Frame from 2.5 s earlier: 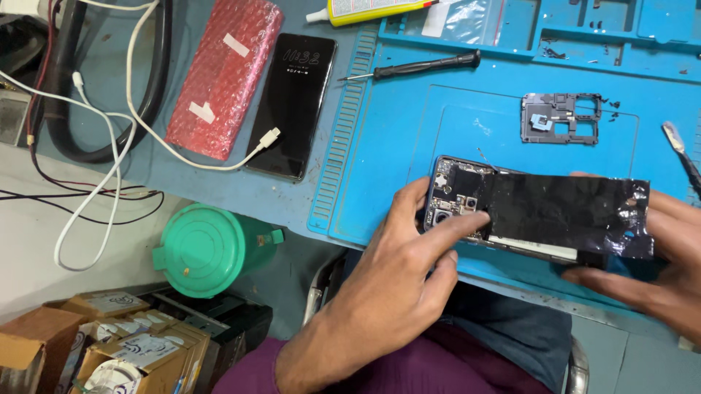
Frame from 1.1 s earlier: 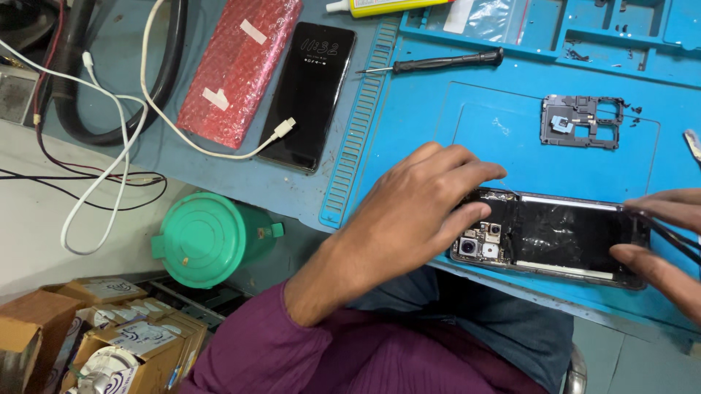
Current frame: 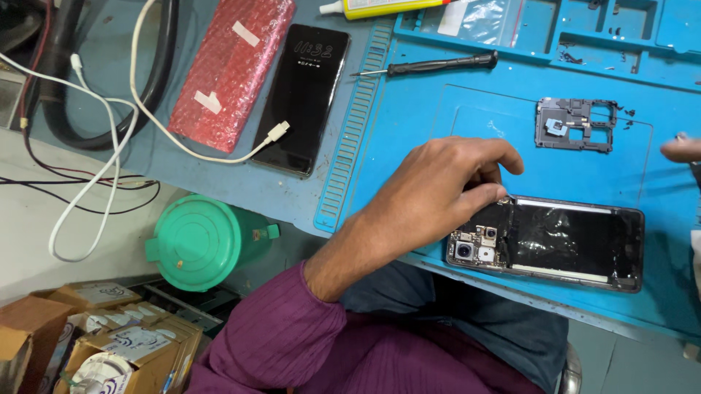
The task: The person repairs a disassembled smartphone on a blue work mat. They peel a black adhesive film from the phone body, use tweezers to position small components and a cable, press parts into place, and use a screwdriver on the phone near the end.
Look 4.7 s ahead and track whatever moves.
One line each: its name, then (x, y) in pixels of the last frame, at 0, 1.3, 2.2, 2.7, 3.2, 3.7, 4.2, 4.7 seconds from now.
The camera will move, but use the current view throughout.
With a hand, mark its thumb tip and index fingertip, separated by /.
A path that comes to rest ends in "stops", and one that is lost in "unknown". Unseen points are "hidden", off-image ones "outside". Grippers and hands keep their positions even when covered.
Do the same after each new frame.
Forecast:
black tweezers: (697, 177) (612, 203) (607, 199) (605, 198) (601, 203) (610, 198) (598, 198) (598, 192)
left hand: (502, 193)/(513, 171) (502, 195)/(511, 174) (506, 194)/(514, 168) (509, 195)/(515, 168) (504, 192)/(520, 161) (502, 193)/(521, 165) (495, 182)/(506, 158) (503, 176)/(511, 156)
right hand: (644, 183)/(641, 168) (563, 205)/(563, 197) (560, 203)/(565, 190) (564, 204)/(588, 179) (557, 207)/(574, 189) (580, 205)/(586, 195) (560, 206)/(559, 198) (556, 199)/(558, 192)

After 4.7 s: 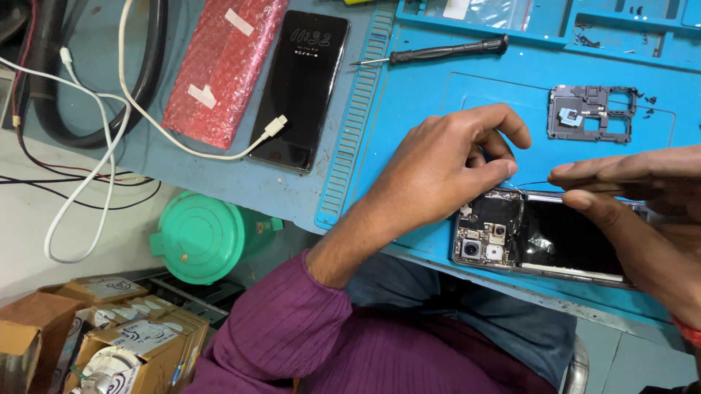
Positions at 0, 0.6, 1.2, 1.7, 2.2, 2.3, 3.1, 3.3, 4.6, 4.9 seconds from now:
black tweezers: (613, 184) (606, 185) (599, 187) (600, 192) (605, 188) (605, 189) (605, 167) (604, 166) (597, 178) (596, 179)
left hand: (512, 169)/(521, 146) (510, 171)/(520, 143) (502, 187)/(520, 150) (499, 184)/(520, 150) (494, 187)/(521, 155) (493, 187)/(522, 156) (482, 181)/(521, 145) stops
right hand: (568, 192)/(571, 184) (562, 189)/(562, 182) (555, 195)/(583, 166) (552, 198)/(581, 169) (560, 195)/(570, 184) (562, 195)/(576, 181) (554, 179)/(559, 164) (549, 174)/(553, 164) (542, 191)/(565, 164) (538, 190)/(560, 168)

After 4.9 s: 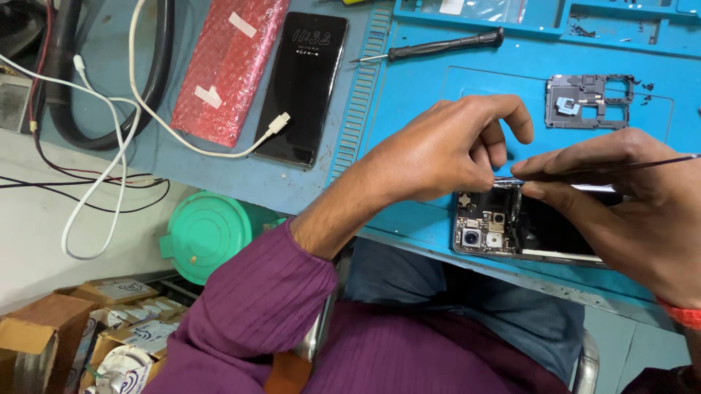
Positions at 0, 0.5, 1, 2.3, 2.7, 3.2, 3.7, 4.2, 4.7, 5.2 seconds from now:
black tweezers: (598, 169) (597, 165) (590, 166) (581, 148) (571, 152) (570, 153) (566, 159) (591, 148) stops
right hand: (541, 181)/(561, 158) (540, 184)/(559, 157) (535, 182)/(554, 156) (536, 181)/(544, 149) (527, 183)/(532, 151) (526, 185)/(532, 155) (523, 188)/(531, 153) (541, 175)/(547, 144) (543, 175)/(546, 150) (542, 175)/(547, 150)

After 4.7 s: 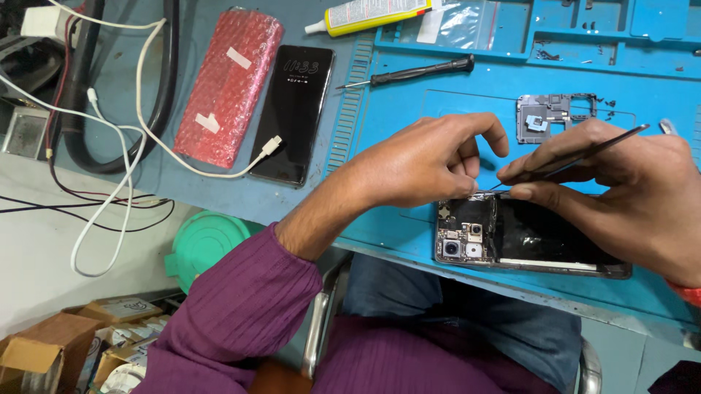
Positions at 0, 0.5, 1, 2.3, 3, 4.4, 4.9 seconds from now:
black tweezers: (566, 160) (566, 161) (565, 164) (577, 161) (582, 158) (566, 127) (570, 129)
left hand: (468, 189)/(499, 153) (479, 191)/(497, 154) (477, 193)/(497, 155) (476, 190)/(504, 152) (478, 189)/(503, 153) (481, 187)/(504, 155) (487, 190)/(506, 152)
right hand: (523, 190)/(524, 166) (522, 190)/(525, 166) (522, 194)/(527, 167) (529, 191)/(539, 162) (531, 190)/(546, 157) (531, 165)/(535, 140) (532, 168)/(537, 140)

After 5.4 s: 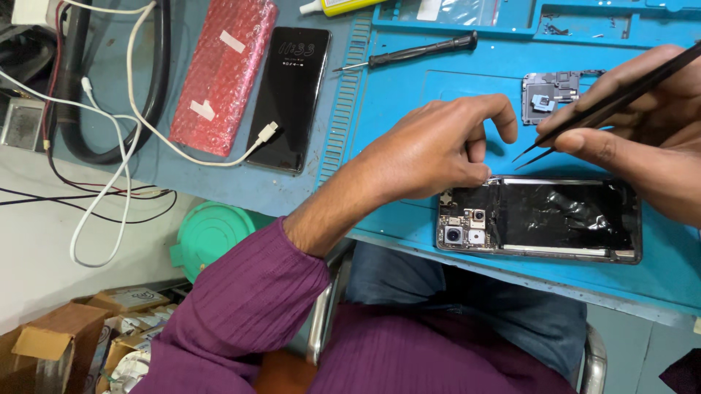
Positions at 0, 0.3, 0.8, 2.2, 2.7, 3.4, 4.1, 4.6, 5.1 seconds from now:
black tweezers: (608, 105) (612, 104) (621, 99) outside outside outside (632, 164) stops
small light-blue camera cover: (542, 103) (542, 103) (542, 103) (542, 103) (542, 103) (540, 95) (497, 223) stops
left hand: (482, 174)/(505, 137) (484, 178)/(507, 138) (487, 176)/(503, 137) (557, 297)/(591, 221) (581, 316)/(637, 243) (461, 254)/(486, 157) (481, 252)/(486, 177) (482, 250)/(487, 181) (485, 253)/(488, 183)
right hand: (571, 132)/(589, 99) (574, 128)/(584, 103) (593, 118)/(610, 81) outside/(688, 132) outside (552, 112)/(561, 89) (523, 252)/(520, 223) (529, 249)/(518, 221) (529, 247)/(520, 222)

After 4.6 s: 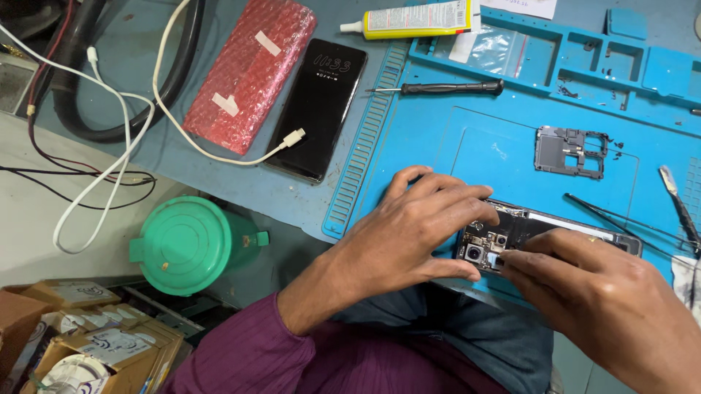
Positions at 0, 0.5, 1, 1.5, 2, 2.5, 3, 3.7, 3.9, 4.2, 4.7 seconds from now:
small light-blue camera cover: (494, 260) (491, 259) (493, 260) (492, 260) (499, 267) (497, 266) (494, 263) (478, 267) stops
left hand: (478, 282)/(488, 218) (480, 285)/(488, 220) (480, 284)/(487, 218) (473, 283)/(486, 242) (475, 287)/(495, 273) (472, 284)/(493, 271) (468, 278)/(485, 265) (449, 282)/(472, 273) (448, 287)/(470, 275) (448, 292)/(468, 275) (440, 297)/(467, 276)
right hand: (515, 285)/(507, 258) (514, 283)/(508, 259) (514, 281)/(516, 264) (524, 281)/(509, 257) (533, 310)/(513, 273) (528, 314)/(506, 277) (520, 309)/(500, 272) (499, 324)/(487, 287) (493, 327)/(482, 288) (492, 328)/(483, 289) (498, 322)/(486, 285)

